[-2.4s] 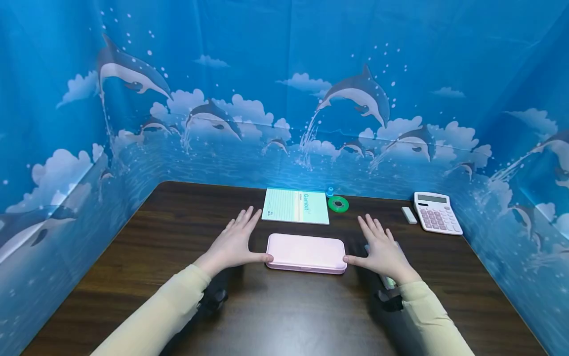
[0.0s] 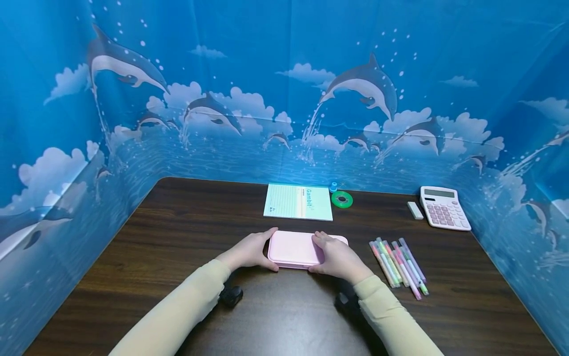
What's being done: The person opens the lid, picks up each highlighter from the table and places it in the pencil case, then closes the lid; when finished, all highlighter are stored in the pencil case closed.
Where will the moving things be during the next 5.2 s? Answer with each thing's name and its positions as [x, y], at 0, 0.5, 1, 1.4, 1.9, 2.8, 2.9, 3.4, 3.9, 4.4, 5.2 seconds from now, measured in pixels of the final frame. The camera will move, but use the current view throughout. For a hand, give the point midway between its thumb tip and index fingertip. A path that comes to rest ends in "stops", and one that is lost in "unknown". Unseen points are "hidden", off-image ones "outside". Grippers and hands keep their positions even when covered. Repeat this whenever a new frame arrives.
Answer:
right hand: [303, 253] [303, 255] [304, 260] [306, 261] [306, 265] [306, 263] [306, 263] [307, 251] [320, 233] [334, 223] [336, 210]

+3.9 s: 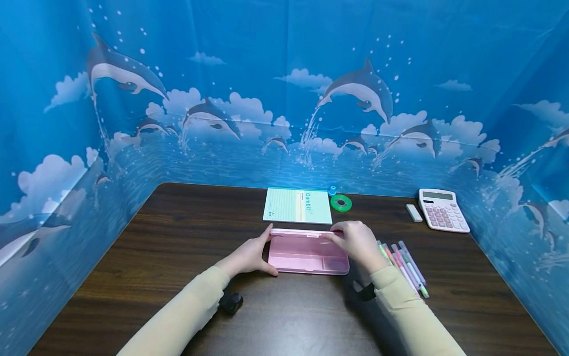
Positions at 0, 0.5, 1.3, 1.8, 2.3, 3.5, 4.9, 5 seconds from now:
pink pencil case: [309, 252] [308, 250] [306, 246] stops
purple highlighter: [413, 262] [413, 262] [413, 262] [413, 262] [413, 262] [413, 262] [392, 248] [386, 247]
right hand: [320, 236] [333, 226] [335, 213] [333, 214] [351, 221] [409, 259] [389, 253] [382, 251]

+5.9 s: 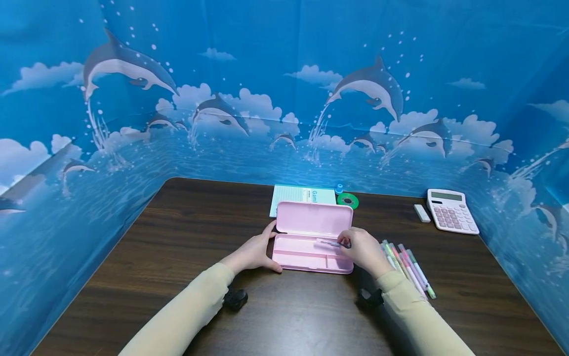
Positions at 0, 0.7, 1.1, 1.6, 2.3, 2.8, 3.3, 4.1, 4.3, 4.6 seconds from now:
purple highlighter: [336, 247] [317, 239] stops
green highlighter: [422, 274] [422, 274] [422, 274] [422, 274] [422, 274] [422, 274] [420, 271] [422, 268] [422, 266] [416, 258]
right hand: [333, 247] [312, 240] [316, 240] [334, 240] [376, 251] [406, 259] [413, 265] [415, 268] [416, 266] [410, 262]

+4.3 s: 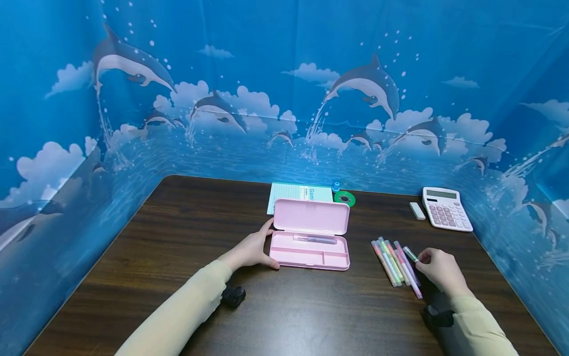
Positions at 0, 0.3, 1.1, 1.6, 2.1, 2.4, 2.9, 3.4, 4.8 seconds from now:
green highlighter: [419, 263] [413, 256] [374, 240] [343, 236] [318, 239] [318, 244] [329, 243] stops
right hand: [413, 264] [407, 259] [365, 242] [332, 239] [310, 242] [309, 243] [324, 244] [351, 244] [407, 265]

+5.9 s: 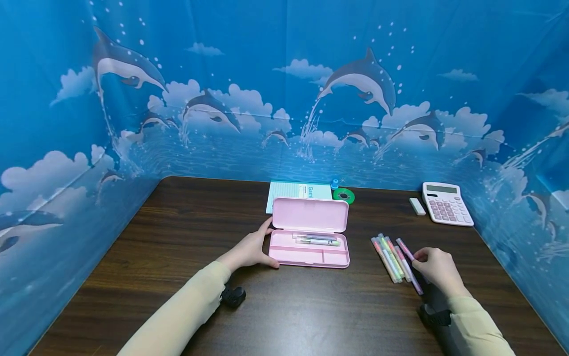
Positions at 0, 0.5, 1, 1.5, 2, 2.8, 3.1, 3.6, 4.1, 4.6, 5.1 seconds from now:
pink highlighter: [413, 258] [411, 253] [392, 251] [369, 240] [343, 241] [331, 247] stops
pink highlighter: [411, 272] [411, 272] [411, 272] [411, 272] [411, 272] [411, 272] [411, 272] [411, 272] [411, 272] [411, 272] [429, 269]
right hand: [410, 262] [408, 257] [389, 254] [364, 243] [338, 245] [333, 243] [341, 243] [363, 245] [389, 250] [406, 259] [416, 264]

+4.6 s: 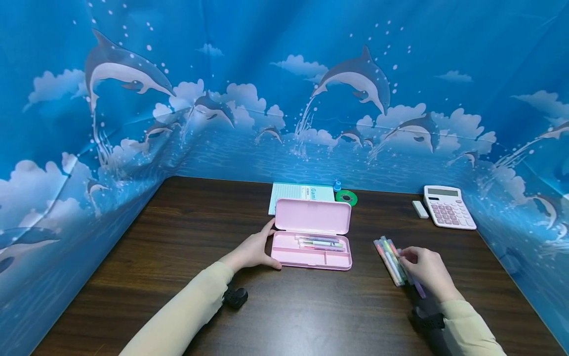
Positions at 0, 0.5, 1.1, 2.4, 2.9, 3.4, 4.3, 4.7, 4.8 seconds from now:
pink highlighter: [414, 277] [414, 273] [417, 272] [362, 246] [334, 242] [319, 244] stops
right hand: [394, 260] [404, 265] [409, 267] [357, 248] [331, 245] [309, 244] [326, 245] [348, 247] [357, 249]

